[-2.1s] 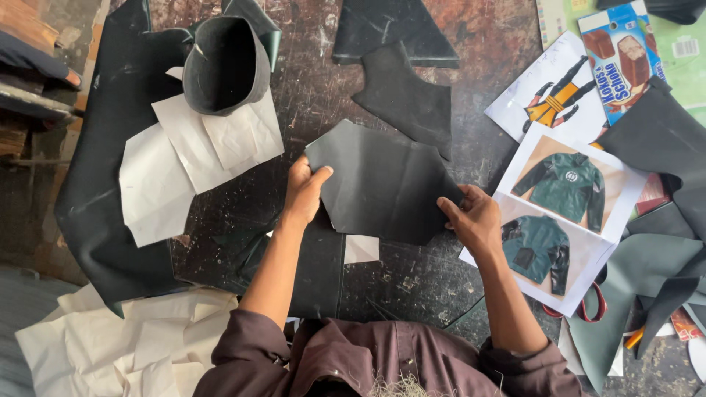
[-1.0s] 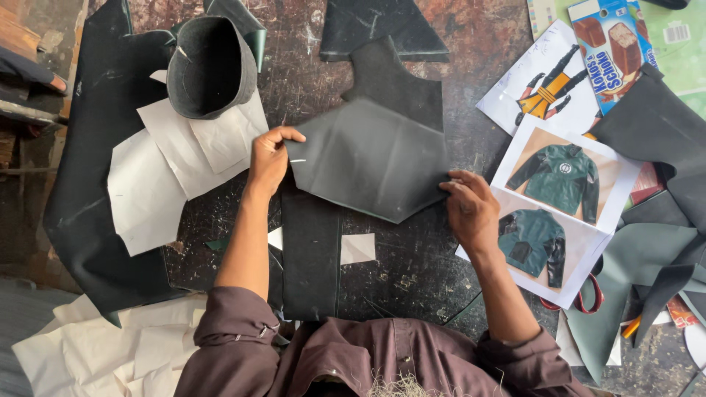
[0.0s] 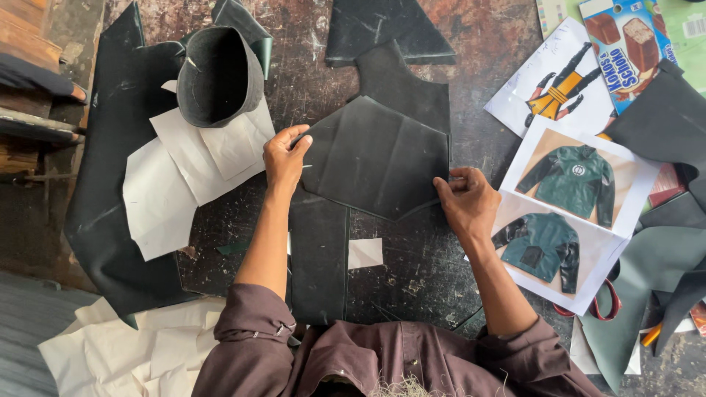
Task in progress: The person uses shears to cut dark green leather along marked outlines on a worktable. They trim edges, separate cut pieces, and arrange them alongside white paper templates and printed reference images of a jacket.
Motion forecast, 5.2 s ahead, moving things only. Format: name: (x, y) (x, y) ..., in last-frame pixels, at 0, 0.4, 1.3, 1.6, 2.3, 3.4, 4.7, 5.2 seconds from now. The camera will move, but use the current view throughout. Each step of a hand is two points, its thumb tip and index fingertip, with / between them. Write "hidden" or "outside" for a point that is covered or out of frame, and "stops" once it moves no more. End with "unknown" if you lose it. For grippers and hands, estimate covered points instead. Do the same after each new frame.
rectangular dark green leather strip: (319, 256) (319, 256) (319, 256) (319, 256) (319, 256) (317, 248) (275, 240) (269, 234)
left hand: (309, 138)/(306, 126) (310, 137)/(308, 126) (315, 176)/(295, 159) (325, 170)/(305, 148) (325, 169)/(305, 149) (305, 226)/(280, 229) (251, 216)/(239, 211) (246, 210)/(227, 200)
right hand: (438, 180)/(455, 174) (438, 176)/(453, 170) (438, 184)/(457, 190) (443, 182)/(453, 175) (444, 187)/(441, 186) (447, 204)/(434, 189) (440, 209)/(430, 187) (461, 227)/(460, 209)

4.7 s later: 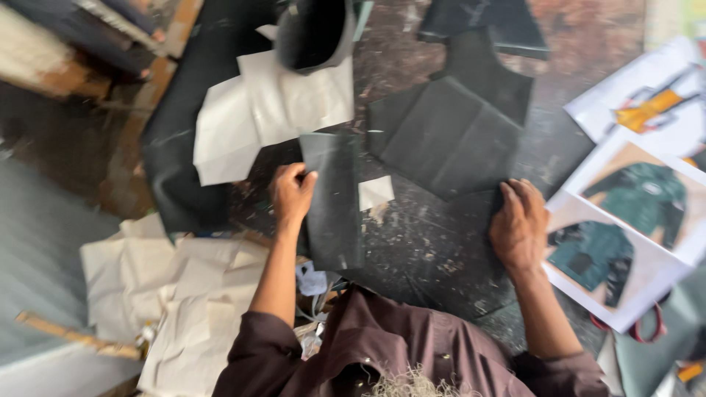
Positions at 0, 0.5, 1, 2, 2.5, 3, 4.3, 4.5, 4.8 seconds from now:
large creased polygonal dark leather panel: (443, 138) (443, 138) (447, 139) (463, 148) (462, 164) (478, 151) (484, 96) (485, 95) (485, 89)
dark leather yoke piece with curved cutouts: (485, 72) (485, 72) (485, 72) (511, 79) (503, 113) (523, 103) (510, 44) stops
flared trapezoid dark leather piece: (481, 20) (481, 20) (481, 20) (644, 187) (654, 250) outside outside outside outside
rectangular dark green leather strip: (332, 201) (344, 185) (542, 171) stops
left hand: (314, 173)/(304, 166) (315, 164)/(300, 151) (501, 149)/(507, 101) (486, 95)/(503, 48) (481, 114)/(501, 82) (506, 96)/(532, 65) (493, 156)/(497, 147) (497, 149)/(497, 144) (501, 149)/(502, 142)
right hand: (507, 209)/(505, 184) (525, 232)/(529, 213) (548, 71)/(558, 72) (652, 243)/(654, 261) (676, 326)/(679, 330) outside outside outside outside

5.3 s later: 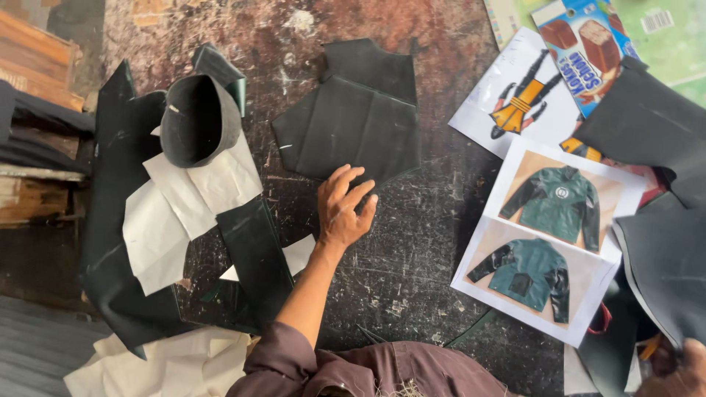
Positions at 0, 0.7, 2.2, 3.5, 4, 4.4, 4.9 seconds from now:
large creased polygonal dark leather panel: (349, 130) (349, 130) (349, 130) (324, 125) (301, 122) (334, 167) (324, 168)
flared trapezoid dark leather piece: (667, 270) (446, 229) (405, 244) (402, 264) stops
rectangular dark green leather strip: (256, 259) (229, 274) (224, 261) stops
left hand: (374, 197)/(371, 184) (261, 286)/(262, 284) (364, 226)/(358, 228) (342, 156)/(339, 149) (236, 147)/(234, 139) (263, 180)/(277, 185) (267, 157)/(264, 153)
right hand: (678, 335)/(678, 334) (505, 274)/(514, 268) (464, 291)/(471, 291) (461, 317)/(479, 300) (462, 320)/(481, 300) (462, 288)/(481, 276) (372, 184)/(383, 178)

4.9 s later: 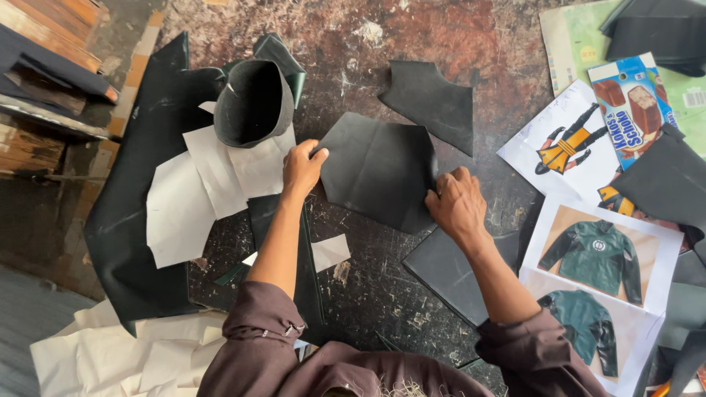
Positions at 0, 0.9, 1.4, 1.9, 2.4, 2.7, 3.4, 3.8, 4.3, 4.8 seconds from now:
large creased polygonal dark leather panel: (377, 171) (405, 164) (414, 175) (418, 174) (396, 203) (379, 224) (412, 202) (409, 175) (413, 170) (415, 176)
left hand: (326, 150)/(322, 145) (353, 131)/(349, 124) (357, 146)/(354, 142) (356, 149)/(351, 145) (392, 140)/(392, 120) (352, 188)/(336, 180) (355, 190)/(357, 171) (365, 137)/(357, 123) (366, 128)/(361, 118) (355, 138)/(350, 134)
right hand: (431, 195)/(442, 191) (460, 208)/(470, 203) (473, 216)/(483, 210) (484, 207)/(493, 202) (414, 280)/(425, 278) (436, 213)/(458, 204) (465, 199)/(476, 199) (465, 195)/(476, 203) (466, 200)/(475, 213) (470, 200)/(477, 215)

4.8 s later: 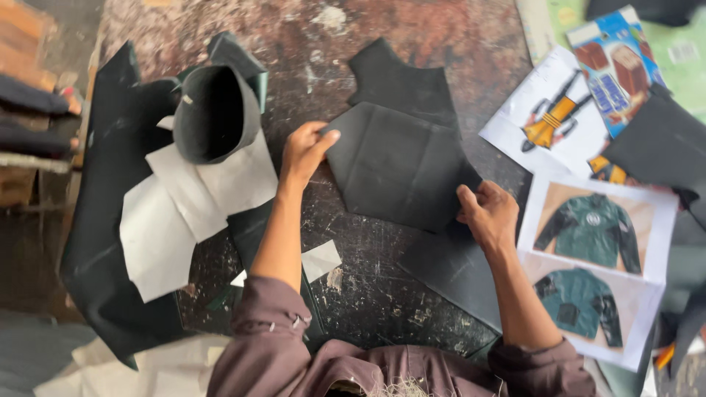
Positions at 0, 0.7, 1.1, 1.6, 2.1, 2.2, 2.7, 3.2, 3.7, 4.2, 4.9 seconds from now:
large creased polygonal dark leather panel: (402, 168) (382, 204) (367, 225) (379, 158) (384, 145) (382, 150) (376, 144) (375, 145) (356, 171) (380, 177) (398, 156)
left hand: (334, 133)/(329, 129) (366, 154)/(359, 139) (340, 220)/(322, 194) (339, 148)/(325, 135) (335, 122)/(327, 111) (331, 126)/(326, 114) (330, 122)/(326, 111) (340, 131)/(328, 112) (357, 204)/(357, 200) (384, 214)/(383, 214) (343, 156)/(335, 152)
right hand: (461, 188)/(470, 203) (410, 291)/(410, 285) (420, 202)/(440, 187) (434, 161)/(461, 148) (443, 151)/(467, 136) (441, 149)/(468, 136) (437, 145)/(461, 136) (442, 146)/(459, 138) (453, 165)/(459, 167) (432, 185)/(439, 185) (461, 174)/(470, 173)

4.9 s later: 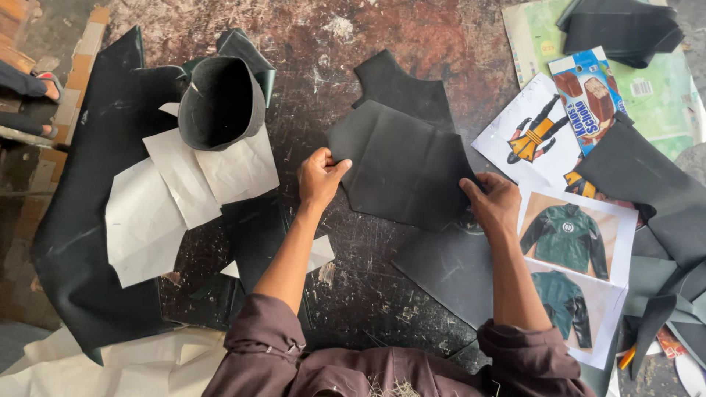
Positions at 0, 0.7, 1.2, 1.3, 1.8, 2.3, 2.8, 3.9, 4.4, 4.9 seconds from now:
flared trapezoid dark leather piece: (447, 270) (447, 270) (443, 262) (441, 263) (428, 274) (412, 300) (400, 320) (309, 236) (300, 198) (375, 244)
left hand: (349, 163)/(341, 159) (327, 162)/(319, 149) (385, 277)/(380, 257) (385, 275)/(379, 254) (377, 272)/(375, 250) (373, 292)/(367, 262) (358, 284)/(349, 269) (291, 253)/(283, 248) (280, 211)/(264, 194) (366, 274)/(351, 251)
right hand: (463, 183)/(470, 183) (507, 195)/(523, 186) (443, 316)/(448, 285) (444, 313)/(447, 285) (431, 315)/(431, 301) (425, 306)/(429, 288) (442, 272)/(437, 251) (409, 262)/(410, 237) (408, 258)/(407, 240) (391, 245)/(397, 235)

